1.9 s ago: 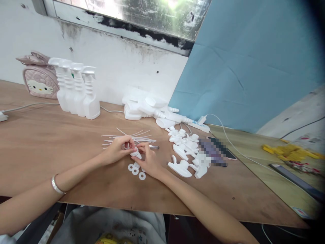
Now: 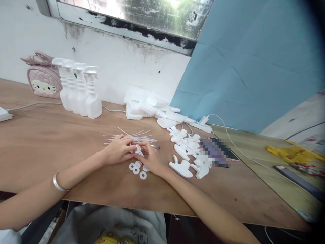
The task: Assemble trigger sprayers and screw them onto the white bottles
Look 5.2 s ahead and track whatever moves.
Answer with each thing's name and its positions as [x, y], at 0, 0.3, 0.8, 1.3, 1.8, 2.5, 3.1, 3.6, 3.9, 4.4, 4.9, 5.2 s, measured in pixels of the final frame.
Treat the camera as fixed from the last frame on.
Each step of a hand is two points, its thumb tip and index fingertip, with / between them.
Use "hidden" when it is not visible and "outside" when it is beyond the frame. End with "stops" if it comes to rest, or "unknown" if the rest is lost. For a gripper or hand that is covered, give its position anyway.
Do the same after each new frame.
thin white dip tube: hidden hidden hidden hidden hidden hidden hidden hidden hidden [133, 132] [135, 125] [145, 120]
left hand: [137, 153]/[135, 152] [136, 153]/[134, 153] [136, 153]/[136, 153] [136, 153]/[137, 153] [136, 154]/[137, 151] [136, 153]/[136, 149] [135, 150]/[135, 149] [117, 136]/[120, 133] [120, 137]/[126, 134] [124, 137]/[123, 138] [120, 131]/[122, 127] [130, 135]/[129, 135]

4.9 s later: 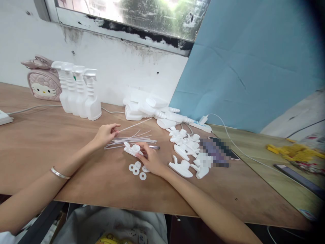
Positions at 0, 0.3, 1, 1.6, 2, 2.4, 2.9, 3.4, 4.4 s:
thin white dip tube: [134, 126] [144, 121] [113, 116] [120, 114] [142, 117] [144, 117] [146, 118] [150, 118] [151, 119]
left hand: [119, 132]/[122, 128] [130, 136]/[128, 136] [134, 141]/[134, 138] [134, 141]/[136, 139] [138, 142]/[138, 143] [139, 144]/[139, 144] [139, 146]/[138, 147] stops
right hand: [138, 154]/[136, 146] [138, 154]/[136, 146] [138, 154]/[135, 146] [138, 154]/[135, 146] [137, 154]/[136, 145] [137, 154]/[136, 144] [139, 147]/[137, 141] [138, 143]/[138, 144] [137, 144]/[138, 145]

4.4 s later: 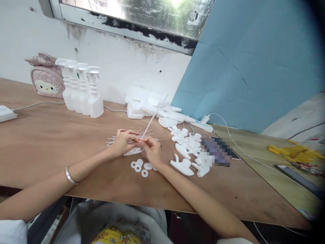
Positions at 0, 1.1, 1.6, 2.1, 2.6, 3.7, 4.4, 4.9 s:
white trigger sprayer head: [134, 151] [135, 151] [137, 150] [135, 146] [135, 146] [132, 143] stops
thin white dip tube: [153, 117] [152, 121] [143, 122] [141, 122] [143, 121] [157, 129] stops
white plastic bottle: hidden [164, 136] [164, 136] [162, 134] [172, 122] [218, 120] [219, 121] [230, 122]
left hand: [142, 144]/[139, 144] [141, 143]/[138, 145] [140, 144]/[138, 145] [138, 150]/[138, 144] [138, 149]/[137, 142] [134, 146]/[137, 141] stops
right hand: [140, 141]/[140, 143] [142, 142]/[138, 143] [144, 143]/[141, 139] [158, 148]/[162, 133] [175, 124]/[188, 121] [242, 125]/[235, 119] [244, 127]/[236, 119] [252, 130]/[242, 120]

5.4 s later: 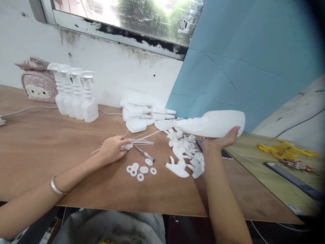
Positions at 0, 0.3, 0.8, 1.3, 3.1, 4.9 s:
white trigger sprayer head: [126, 146] [127, 144] [115, 135] [108, 128] [109, 129] hidden
thin white dip tube: [152, 134] [140, 138] hidden hidden hidden hidden
white plastic bottle: [192, 125] [175, 126] [154, 129] [145, 138] stops
left hand: [127, 148]/[131, 143] [130, 148]/[128, 133] [120, 129]/[119, 129] [115, 127]/[115, 129] [116, 126]/[114, 130] unknown

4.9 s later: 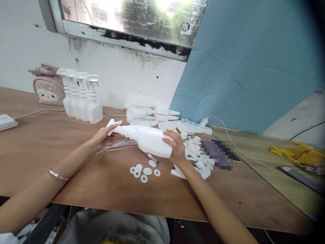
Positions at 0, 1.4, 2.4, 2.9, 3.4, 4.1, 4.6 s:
white trigger sprayer head: hidden [113, 127] [114, 130] [116, 130] [121, 148] [113, 127] [113, 127]
white plastic bottle: [149, 140] [153, 136] [153, 137] [153, 138] [154, 145] [152, 131] [153, 132]
right hand: [163, 146]/[163, 140] [166, 137]/[172, 126] [169, 135]/[172, 126] [169, 133]/[165, 133] [166, 137]/[164, 142] [170, 133]/[167, 130] [169, 133]/[166, 130]

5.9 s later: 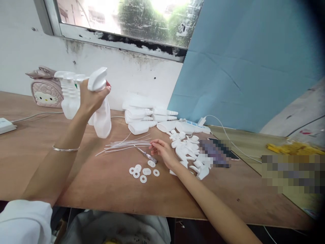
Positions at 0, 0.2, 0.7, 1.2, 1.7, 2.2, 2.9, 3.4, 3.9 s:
white trigger sprayer head: [98, 79] [102, 89] [117, 89] [101, 85] stops
white plastic bottle: [102, 118] [104, 122] [106, 118] [103, 114] [103, 112] stops
left hand: [109, 90]/[108, 88] [110, 95]/[110, 93] [116, 113]/[110, 112] [109, 115]/[98, 107] [108, 119]/[98, 113] [107, 118]/[97, 122] [116, 124]/[104, 126] [136, 169]/[135, 162] [136, 171]/[139, 166]
right hand: [153, 143]/[152, 144] [153, 144]/[152, 145] [152, 144]/[151, 145] [152, 144]/[151, 145] [150, 145]/[151, 146] [150, 146]/[150, 147] [147, 154]/[148, 149] [164, 145]/[164, 142] [178, 146]/[178, 143]

